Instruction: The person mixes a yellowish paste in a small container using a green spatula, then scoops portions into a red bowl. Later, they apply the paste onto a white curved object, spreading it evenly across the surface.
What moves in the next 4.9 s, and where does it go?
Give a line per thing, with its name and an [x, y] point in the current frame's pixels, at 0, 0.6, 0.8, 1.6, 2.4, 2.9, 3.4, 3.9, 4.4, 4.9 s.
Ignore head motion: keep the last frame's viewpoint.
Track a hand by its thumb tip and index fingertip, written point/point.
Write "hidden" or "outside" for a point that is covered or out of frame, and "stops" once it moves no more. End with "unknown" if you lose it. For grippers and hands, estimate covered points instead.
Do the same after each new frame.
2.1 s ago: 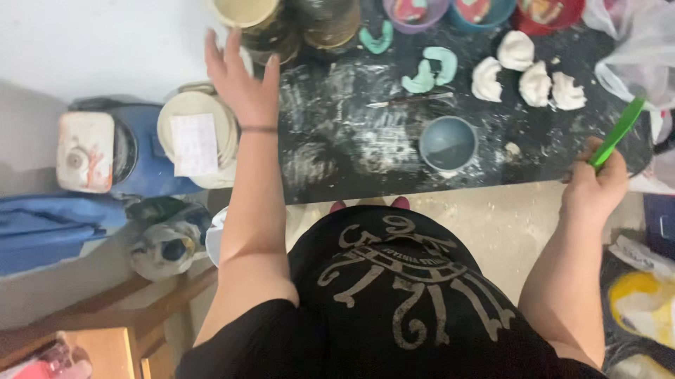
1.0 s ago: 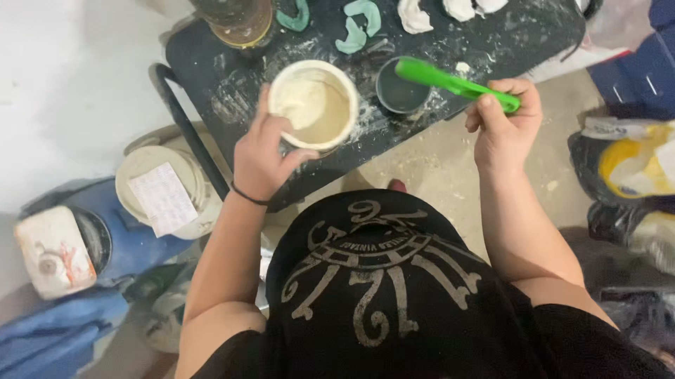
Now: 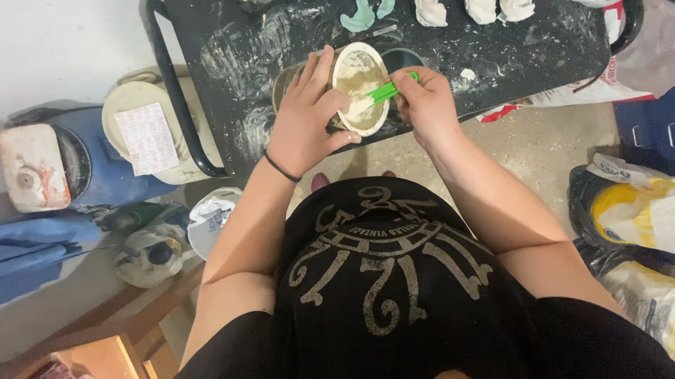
green spatula: [380, 94] [420, 72] [449, 70] [370, 92] [418, 70] [425, 80] [370, 101] [386, 92] [433, 68] [419, 85]
tall cylindrical container of yellowish powder: [335, 93] [335, 88] [338, 81] [332, 91] [334, 85] [337, 84] [333, 93] [335, 90] [334, 78] [334, 84]
left hand: [361, 139]/[337, 112] [350, 131]/[331, 106] [345, 121]/[320, 102] [360, 132]/[337, 111] [353, 130]/[333, 106] [346, 128]/[325, 104] [360, 139]/[340, 117] [357, 136]/[341, 110] [341, 120]/[318, 99] [344, 125]/[321, 106]
right hand: [397, 75]/[389, 83] [453, 55]/[442, 62] [486, 54]/[472, 61] [369, 84]/[366, 89] [454, 51]/[444, 58] [440, 96]/[428, 85] [369, 93]/[363, 99] [405, 78]/[397, 83] [459, 60]/[450, 56] [431, 83]/[428, 75]

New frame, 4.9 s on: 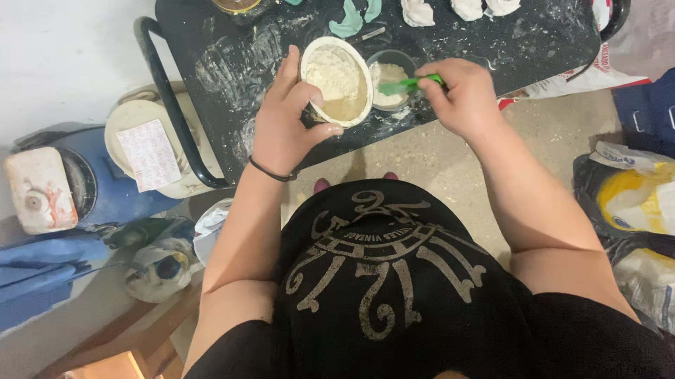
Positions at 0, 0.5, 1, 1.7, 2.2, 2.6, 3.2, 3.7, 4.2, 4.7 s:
green spatula: [410, 83] [357, 89] [365, 95] [434, 63] [420, 82] [420, 77] [425, 87] [425, 87] [413, 96] [389, 112]
tall cylindrical container of yellowish powder: [326, 87] [325, 96] [324, 93] [319, 82] [317, 86] [312, 89] [217, 67] outside outside outside
left hand: [339, 127]/[314, 110] [351, 138]/[330, 116] [346, 137]/[325, 114] [328, 119]/[300, 104] [327, 129]/[295, 114] [317, 133]/[297, 116] [220, 105]/[196, 79] [161, 2]/[139, 13] [345, 99]/[342, 76] [353, 80]/[353, 68]
right hand: [422, 80]/[418, 73] [363, 93]/[353, 81] [381, 79]/[372, 85] [464, 54]/[453, 54] [437, 79]/[430, 78] [433, 73]/[427, 70] [486, 83]/[499, 60] [477, 109]/[489, 114] [413, 82]/[409, 81] outside

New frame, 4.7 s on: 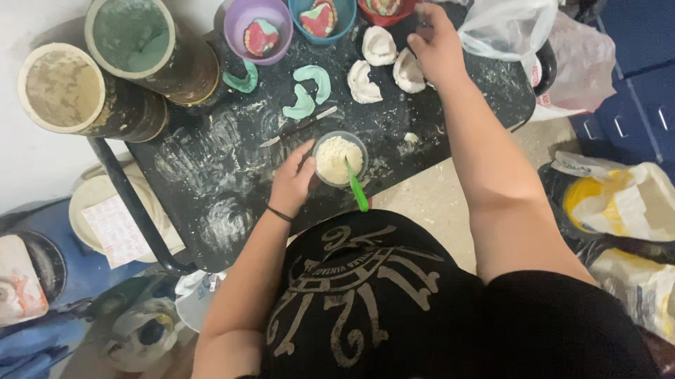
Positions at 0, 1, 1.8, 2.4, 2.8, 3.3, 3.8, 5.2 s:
green spatula: [355, 184] [355, 184] [355, 184] [355, 184] [355, 184] [355, 184] [355, 184] [361, 171]
red bowl with a dental model: [387, 8] [403, 114] [394, 139] [395, 135] [396, 134] [415, 45] outside hidden
left hand: [313, 158]/[313, 142] [318, 165]/[311, 141] [338, 186]/[317, 138] [337, 185]/[316, 138] [335, 184]/[316, 139] [335, 193]/[308, 141] [319, 192]/[288, 150] [348, 187]/[328, 128]
right hand: [413, 36]/[417, 10] [410, 149]/[428, 138] [402, 173]/[419, 169] [404, 169]/[419, 164] [404, 168]/[421, 164] [420, 75]/[438, 75] [385, 11]/[396, 14] [347, 184]/[344, 175]

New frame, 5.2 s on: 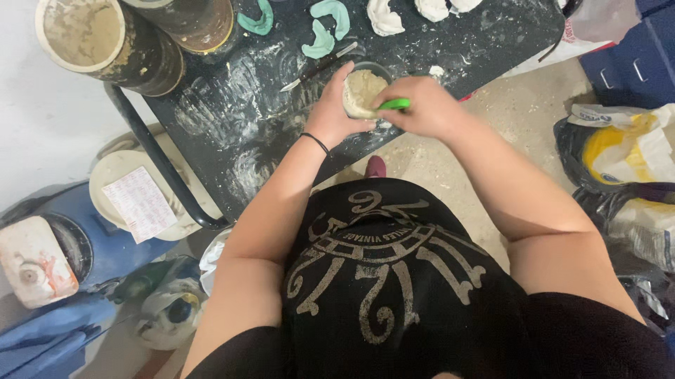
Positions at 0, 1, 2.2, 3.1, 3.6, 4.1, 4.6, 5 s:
green spatula: [388, 105] [392, 90] [378, 84] [394, 76] [384, 74] [397, 99] stops
left hand: [376, 126]/[351, 64] [374, 122]/[352, 68] [378, 119]/[352, 68] [374, 122]/[351, 65] [364, 105]/[356, 71] [367, 130]/[336, 69] [342, 135]/[314, 98] [355, 132]/[336, 94]
right hand: [376, 117]/[373, 108] [380, 101]/[376, 93] [363, 92]/[360, 96] [381, 89]/[378, 83] [372, 92]/[367, 81] [433, 27]/[404, 3] outside [438, 21]/[459, 9]

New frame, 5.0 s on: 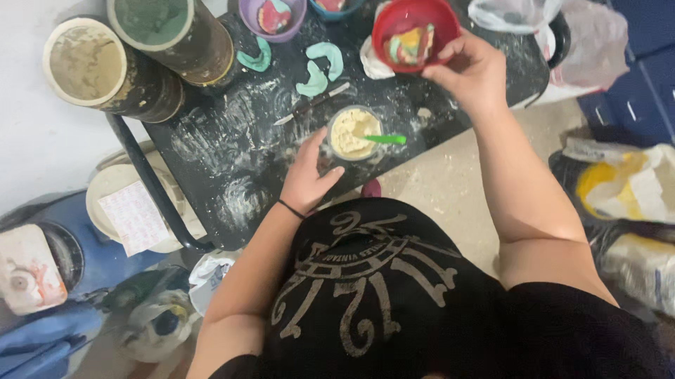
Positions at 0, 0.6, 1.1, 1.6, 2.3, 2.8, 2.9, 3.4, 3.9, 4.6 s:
green spatula: [382, 139] [382, 139] [382, 139] [382, 139] [382, 139] [382, 139] [382, 139] [377, 133] [374, 116] [390, 125]
red bowl with a dental model: [416, 36] [404, 106] [404, 105] [409, 101] outside hidden hidden hidden hidden hidden
left hand: [341, 167]/[326, 128] [344, 176]/[328, 131] [343, 175]/[328, 131] [344, 174]/[328, 129] [331, 165]/[306, 130] [357, 171]/[325, 112] [361, 169]/[335, 108] [369, 165]/[342, 104] [369, 162]/[342, 102] [365, 154]/[344, 102]
right hand: [423, 70]/[442, 61] [416, 134]/[431, 128] [416, 132]/[432, 126] [423, 128]/[439, 122] outside [413, 83]/[405, 56] [383, 145]/[374, 105] [364, 140]/[361, 130] [361, 127]/[357, 121] [373, 134]/[373, 136]

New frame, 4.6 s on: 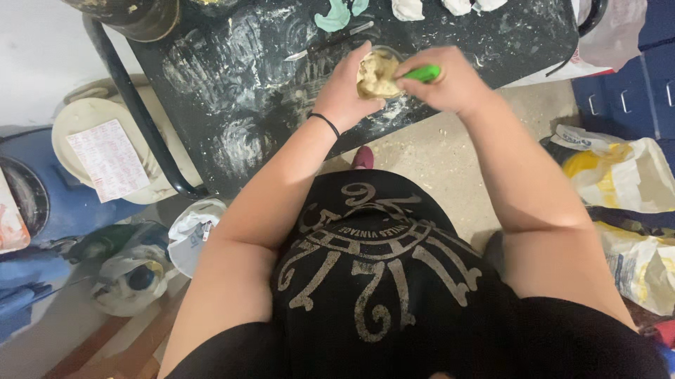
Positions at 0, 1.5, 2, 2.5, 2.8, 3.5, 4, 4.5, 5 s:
green spatula: [416, 74] [388, 73] [402, 92] stops
red bowl with a dental model: hidden hidden hidden outside outside [436, 52] [434, 51] [436, 49] [438, 47]
left hand: [383, 106]/[367, 44] [381, 115]/[367, 39] [378, 119]/[358, 39] [349, 117]/[324, 59] [362, 118]/[341, 65] [375, 116]/[356, 53] stops
right hand: [396, 83]/[396, 84] [368, 78]/[386, 87] outside outside outside [446, 87]/[464, 80] [446, 87]/[464, 79] [449, 83]/[468, 78] [449, 76]/[469, 69]

